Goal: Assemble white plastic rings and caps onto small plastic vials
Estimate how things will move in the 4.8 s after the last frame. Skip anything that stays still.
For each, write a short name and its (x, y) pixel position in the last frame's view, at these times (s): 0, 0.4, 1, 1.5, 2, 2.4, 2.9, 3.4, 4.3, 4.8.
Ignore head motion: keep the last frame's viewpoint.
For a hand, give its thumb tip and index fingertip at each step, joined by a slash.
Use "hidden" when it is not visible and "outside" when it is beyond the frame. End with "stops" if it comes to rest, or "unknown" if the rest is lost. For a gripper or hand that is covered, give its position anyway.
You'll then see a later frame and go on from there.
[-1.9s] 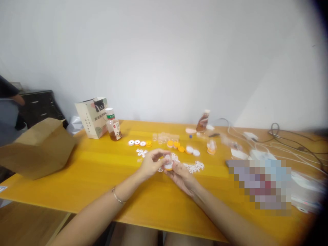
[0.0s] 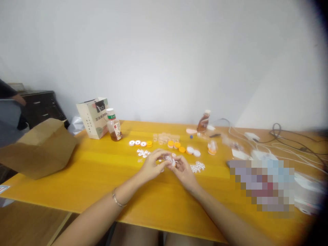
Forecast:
left hand: (169, 161)/(172, 154) (170, 162)/(170, 155) (170, 162)/(170, 155) (168, 160)/(173, 155) (168, 159)/(171, 155) (169, 159)/(170, 153) (168, 161)/(170, 156) (167, 166)/(175, 163) (169, 167)/(178, 158) (168, 162)/(171, 150)
right hand: (169, 165)/(173, 161) (169, 165)/(173, 160) (169, 167)/(173, 161) (173, 166)/(170, 163) (171, 164)/(168, 161) (169, 166)/(173, 159) (169, 166)/(172, 160) (174, 162)/(170, 164) (177, 157)/(172, 161) (174, 158)/(173, 160)

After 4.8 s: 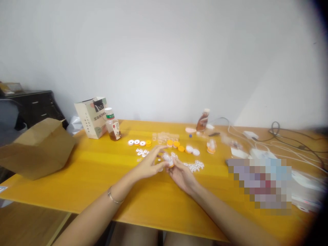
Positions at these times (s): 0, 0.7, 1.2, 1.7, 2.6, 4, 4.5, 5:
clear vial with white and orange cap: (169, 161) (166, 161) (166, 160) (170, 157) (168, 159) (175, 160) (197, 152) (212, 146)
left hand: (167, 162)/(170, 149) (165, 156)/(170, 149) (164, 153)/(170, 148) (164, 155)/(169, 148) (168, 163)/(168, 150) (173, 172)/(174, 156) (168, 165)/(170, 161) (148, 149)/(151, 147)
right hand: (173, 158)/(172, 159) (170, 164)/(169, 158) (169, 166)/(170, 158) (171, 162)/(172, 157) (169, 164)/(174, 159) (171, 160)/(171, 156) unknown

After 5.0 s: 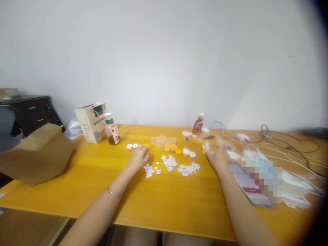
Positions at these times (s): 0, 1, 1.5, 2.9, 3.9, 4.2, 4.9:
clear vial with white and orange cap: (207, 148) hidden hidden (211, 154) stops
small white plastic ring: (158, 172) (161, 181) (160, 181) hidden hidden hidden hidden
large white plastic disc: (130, 146) (130, 146) (129, 147) (161, 180) stops
left hand: (147, 152)/(150, 151) (161, 182)/(159, 182) (131, 147)/(131, 144) (136, 161)/(136, 161) (137, 163)/(136, 164) (136, 163)/(137, 164) (152, 173)/(155, 175)
right hand: (208, 147)/(216, 144) (202, 146)/(204, 143) (198, 147)/(199, 143) (193, 148)/(194, 146) (169, 170)/(168, 172) (168, 171)/(167, 173) (163, 184)/(160, 173)

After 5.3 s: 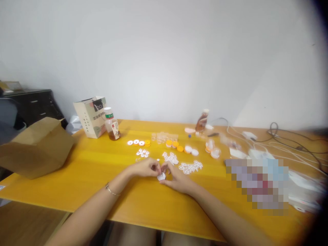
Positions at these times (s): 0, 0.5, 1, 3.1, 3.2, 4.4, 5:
large white plastic disc: (161, 176) (162, 176) (162, 177) (161, 177) (161, 177) (162, 164) (167, 159)
left hand: (158, 175)/(159, 175) (158, 175)/(159, 175) (159, 177)/(161, 176) (160, 180)/(161, 182) (159, 180)/(160, 181) (161, 164)/(159, 165) (157, 164)/(157, 162)
right hand: (163, 181)/(161, 172) (162, 182)/(161, 171) (162, 183)/(162, 172) (162, 183)/(162, 182) (161, 183)/(161, 182) (166, 164)/(165, 160) (168, 160)/(168, 155)

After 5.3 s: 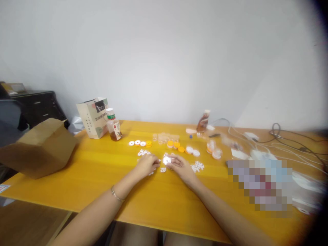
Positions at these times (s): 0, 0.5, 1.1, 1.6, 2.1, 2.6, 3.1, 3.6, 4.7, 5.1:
large white plastic disc: (167, 161) (168, 161) (167, 161) (168, 161) (168, 162) (168, 162) (168, 163) (168, 163) (170, 160) (174, 156)
left hand: (158, 164)/(158, 165) (160, 161)/(161, 162) (164, 164)/(166, 167) (160, 161)/(162, 160) (160, 160)/(161, 161) (167, 161)/(166, 162) (166, 162)/(165, 162) (165, 161)/(164, 162) (162, 153)/(163, 155) (170, 143)/(172, 144)
right hand: (168, 164)/(168, 156) (168, 164)/(168, 157) (168, 166)/(167, 157) (169, 164)/(168, 157) (169, 164)/(168, 158) (167, 165)/(170, 160) (166, 165)/(169, 159) (166, 166)/(169, 160) (172, 160)/(173, 157) (174, 160)/(177, 153)

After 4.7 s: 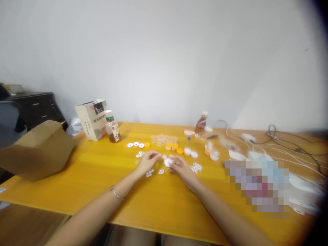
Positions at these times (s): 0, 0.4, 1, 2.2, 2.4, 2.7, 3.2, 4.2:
large white plastic disc: (168, 162) (172, 158) (173, 156) (171, 162) (171, 163) stops
orange plastic cap: (169, 145) (170, 145) (164, 147) (169, 161) (168, 162) (167, 163) (166, 162) (161, 182)
left hand: (160, 155)/(161, 156) (168, 145)/(170, 145) (163, 147)/(162, 148) (167, 164)/(170, 156) (167, 165)/(170, 157) (167, 167)/(170, 159) (166, 165)/(169, 158) (166, 167)/(168, 165)
right hand: (170, 162)/(171, 159) (172, 162)/(175, 155) (172, 160)/(175, 154) (169, 166)/(170, 159) (169, 167)/(169, 162) (169, 168)/(170, 163) (166, 167)/(167, 160) (166, 168)/(171, 162)

